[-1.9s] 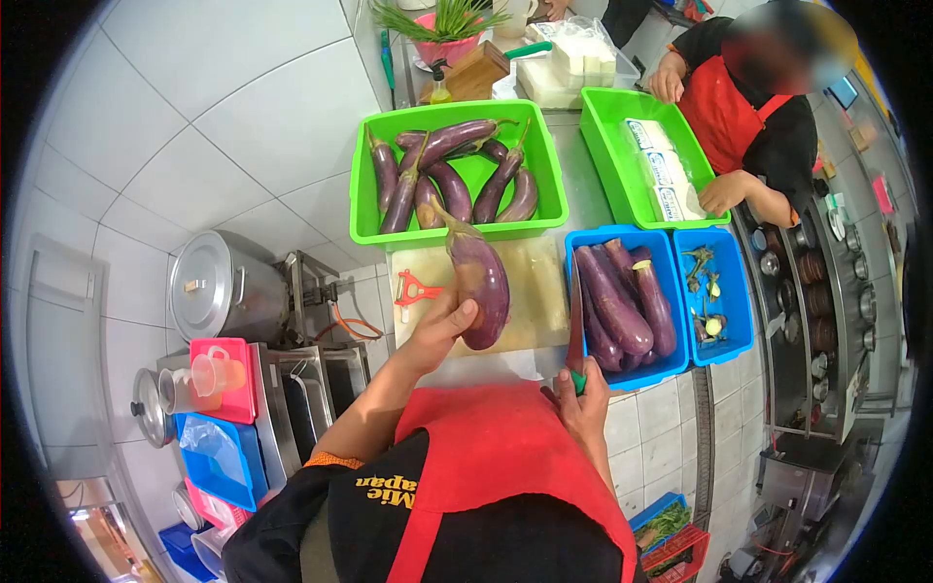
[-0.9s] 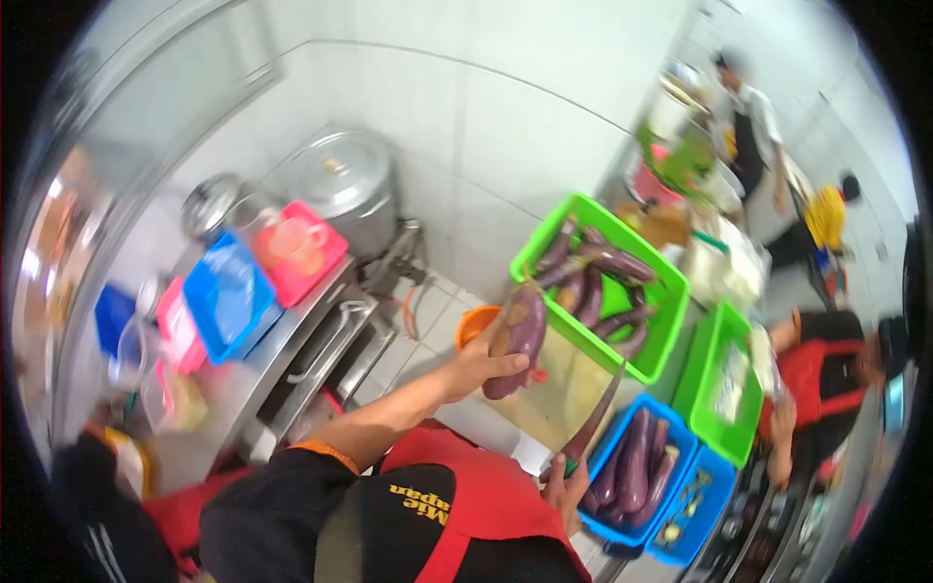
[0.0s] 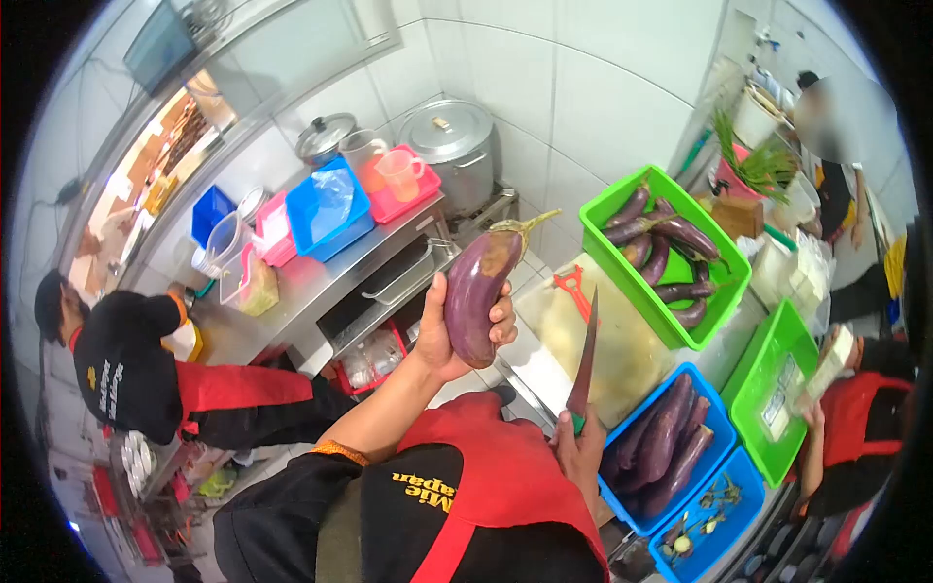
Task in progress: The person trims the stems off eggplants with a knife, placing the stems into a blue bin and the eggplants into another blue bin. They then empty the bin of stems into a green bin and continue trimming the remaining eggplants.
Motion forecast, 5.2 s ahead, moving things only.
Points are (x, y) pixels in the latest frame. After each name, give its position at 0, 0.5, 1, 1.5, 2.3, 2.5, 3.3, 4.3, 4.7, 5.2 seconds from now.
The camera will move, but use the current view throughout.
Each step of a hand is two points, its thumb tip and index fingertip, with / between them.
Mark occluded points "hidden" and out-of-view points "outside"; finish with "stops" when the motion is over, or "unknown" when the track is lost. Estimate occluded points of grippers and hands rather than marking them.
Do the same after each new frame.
green-handled knife: (583, 376) (656, 393) (692, 418) (722, 508) (728, 521) (730, 519) (724, 536) (734, 527) (731, 530) (722, 533)
eggplant with brown blemish: (475, 291) (627, 344) (683, 424) (725, 500) (732, 517) (734, 520) (726, 530) (720, 531) (713, 541) (711, 535)
left hand: (428, 268)/(506, 285) (627, 331)/(639, 332) (690, 416)/(707, 400) (739, 500)/(741, 487) (748, 516)/(749, 499) (752, 517)/(749, 502) (759, 520)/(743, 519) (743, 531)/(737, 521) (734, 542)/(732, 528) (740, 531)/(727, 525)
right hand: (565, 408)/(567, 417) (646, 436)/(668, 410) (666, 462)/(693, 452) (687, 542)/(707, 534) (693, 558)/(713, 546) (692, 556)/(712, 546) (683, 569)/(688, 547) (699, 549)/(708, 537) (696, 553)/(706, 550) (688, 553)/(696, 553)

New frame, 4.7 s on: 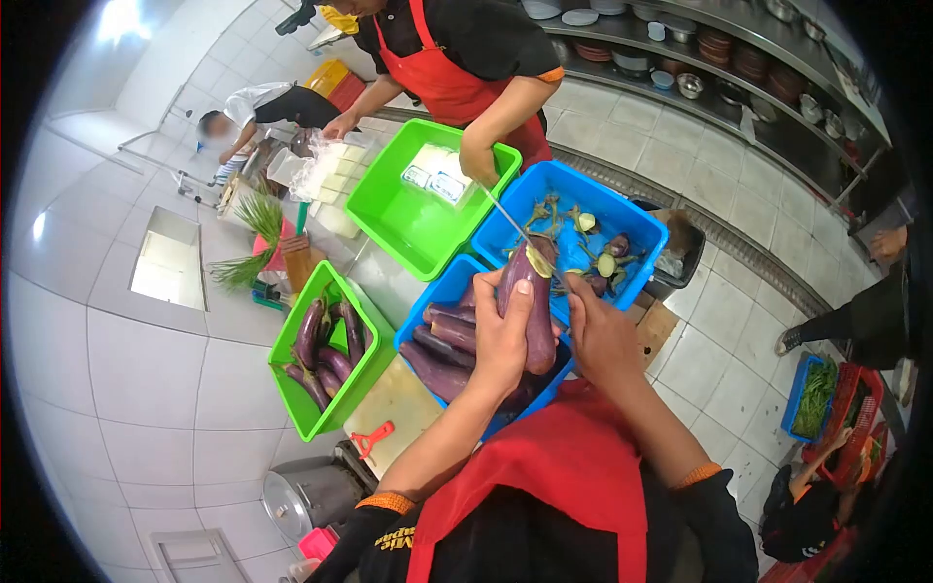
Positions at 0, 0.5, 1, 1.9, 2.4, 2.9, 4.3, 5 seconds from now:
green-handled knife: (536, 251) (550, 254) (545, 252) (548, 246) (543, 262) (549, 270) (404, 398) (427, 421)
eggplant with brown blemish: (529, 306) (528, 306) (524, 307) (513, 289) (517, 278) (515, 287) (381, 436) (411, 444)
left hand: (520, 276)/(517, 270) (511, 265)/(520, 273) (508, 269)/(516, 274) (517, 276)/(497, 258) (550, 312)/(508, 251) (541, 315)/(518, 267) (358, 431)/(378, 418) (389, 426)/(404, 424)
right hand: (572, 298)/(574, 271) (580, 300)/(586, 277) (571, 289)/(573, 273) (583, 282)/(567, 280) (588, 311)/(579, 286) (591, 318)/(587, 294) (433, 420)/(439, 411) (436, 440)/(447, 436)

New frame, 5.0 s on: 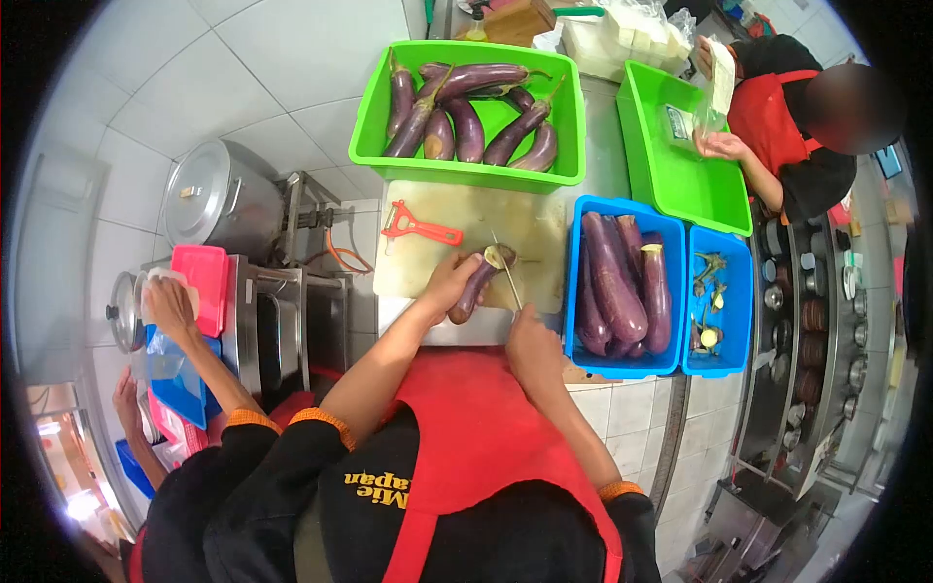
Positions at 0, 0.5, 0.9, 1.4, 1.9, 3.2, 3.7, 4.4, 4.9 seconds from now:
green-handled knife: (512, 283) (514, 288) (508, 278) (515, 303) (500, 279) (498, 295) (490, 291) (515, 302) (706, 317)
eggplant with brown blemish: (474, 286) (472, 280) (473, 280) (476, 284) (406, 262) (412, 242) (420, 223) (475, 206) (665, 274)
left hand: (478, 250)/(484, 261) (481, 246)/(476, 253) (480, 243)/(471, 248) (480, 249)/(471, 254) (381, 234)/(427, 233) (381, 207)/(444, 216) (388, 186)/(446, 189) (496, 241)/(492, 193) (664, 237)/(683, 261)
right hand: (517, 313)/(526, 319) (519, 323)/(528, 328) (511, 298)/(519, 303) (523, 328)/(527, 330) (515, 329)/(519, 296) (593, 281)/(599, 257) (507, 325)/(514, 291) (520, 323)/(527, 298) (699, 356)/(678, 331)

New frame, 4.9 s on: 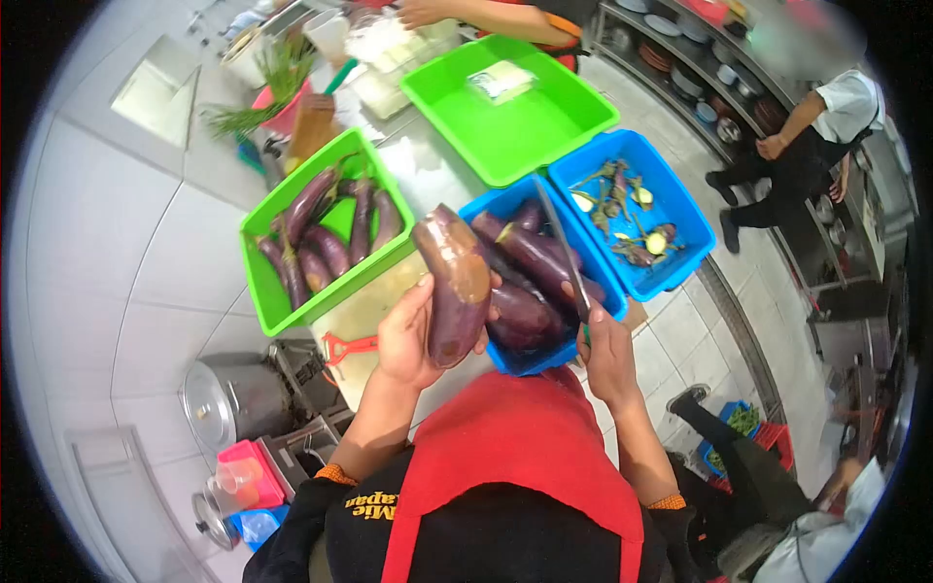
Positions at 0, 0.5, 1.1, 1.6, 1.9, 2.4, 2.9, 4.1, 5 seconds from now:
green-handled knife: (569, 265) (625, 259) (619, 256) (582, 255) (609, 240) (631, 249) (608, 255) (623, 242) (727, 234)
eggplant with brown blemish: (456, 284) (604, 250) (604, 241) (570, 241) (584, 244) (591, 235) (586, 239) (593, 251) (606, 244)
left hand: (418, 263)/(477, 252) (623, 213)/(644, 253) (615, 200)/(641, 238) (577, 205)/(608, 243) (581, 207)/(618, 249) (594, 188)/(638, 244) (597, 201)/(611, 229) (608, 223)/(618, 217) (631, 231)/(624, 230)
right hand: (596, 303)/(568, 291) (655, 299)/(658, 268) (664, 292)/(652, 266) (629, 286)/(628, 253) (651, 272)/(643, 250) (678, 281)/(654, 266) (656, 291)/(649, 261) (668, 286)/(632, 282) (726, 273)/(690, 264)

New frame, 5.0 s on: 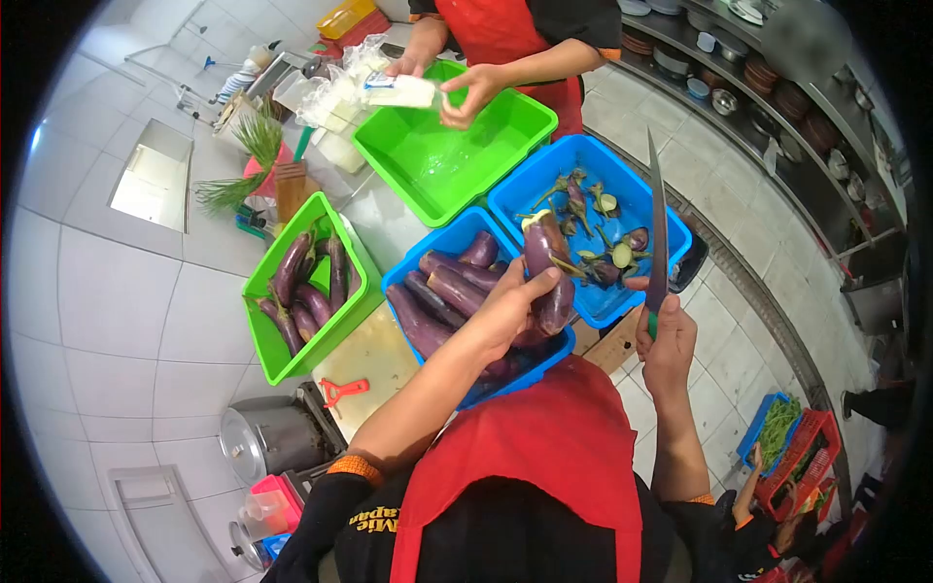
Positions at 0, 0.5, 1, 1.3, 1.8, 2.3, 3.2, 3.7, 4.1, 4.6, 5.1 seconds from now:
green-handled knife: (657, 245) (600, 255) (642, 250) (636, 282) (692, 368) (611, 394) (416, 389) (433, 394) (373, 382) (396, 375) (410, 377)
eggplant with brown blemish: (548, 271) (550, 271) (566, 244) stops
straight long-stemmed eggplant: (289, 332) (289, 332) (289, 332) (289, 332) (289, 332) (289, 332) (287, 343) (246, 336) (374, 386) (381, 392) (380, 392)
left hand: (549, 260)/(554, 256) (557, 264)/(551, 242) (546, 263)/(531, 249) (486, 297)/(491, 283) (311, 301)/(313, 299) (422, 359)/(386, 315) (281, 318)/(268, 291) (204, 337)/(220, 316) (381, 389)/(365, 373) (396, 390)/(380, 377) (396, 387)/(385, 374)
right hand: (669, 293)/(628, 285) (626, 310)/(602, 299) (651, 296)/(631, 291) (646, 308)/(642, 312) (697, 375)/(685, 388) (613, 406)/(602, 420) (428, 427)/(435, 424) (436, 430)/(446, 431) (388, 407)/(400, 408) (418, 401)/(424, 396) (429, 403)/(433, 397)

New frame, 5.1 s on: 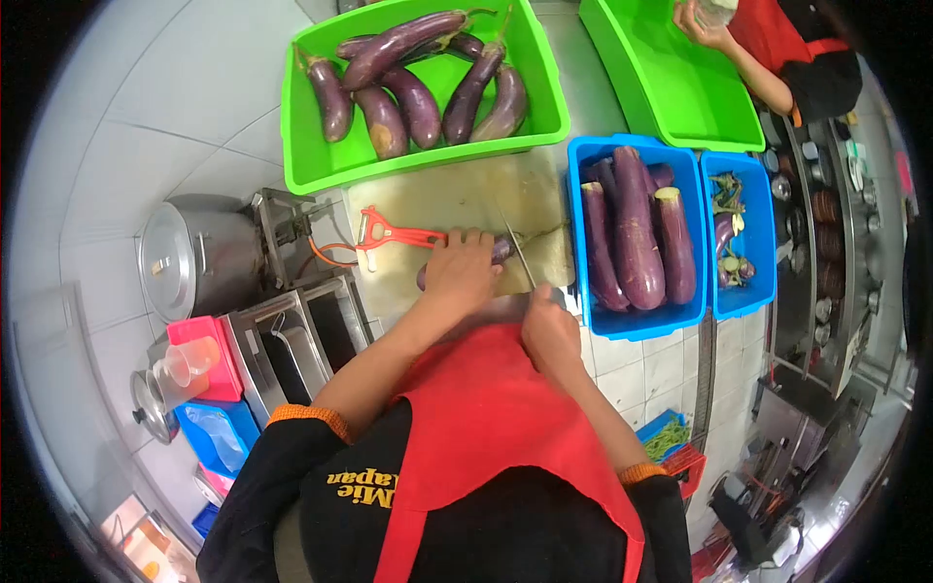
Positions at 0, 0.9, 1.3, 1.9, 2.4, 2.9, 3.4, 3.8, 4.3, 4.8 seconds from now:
green-handled knife: (522, 262) (538, 286) (642, 300) (729, 227) (744, 350) (764, 332) (744, 341) (695, 303) (503, 254) (523, 257)
straight long-stemmed eggplant: (464, 262) (456, 267) (573, 294) (695, 208) stops
long glossy eggplant: (399, 42) (399, 42) (399, 42) (399, 42) (399, 42) (399, 42) (408, 43) (427, 76) (463, 287) (466, 287)
left hand: (496, 267)/(486, 243) (443, 217)/(499, 221) (560, 254)/(573, 234) (633, 246)/(642, 217) (665, 238)/(659, 222) (740, 224)/(756, 188) (393, 73)/(359, 46) (425, 133)/(392, 105) (409, 289)/(425, 306) (492, 299)/(486, 257)
right hand: (537, 305)/(542, 299) (549, 329)/(550, 326) (589, 367)/(613, 317) (712, 254)/(729, 236) (745, 327)/(747, 324) (742, 329)/(743, 323) (719, 342)/(720, 340) (674, 339)/(668, 334) (530, 310)/(537, 309) (540, 298)/(544, 295)

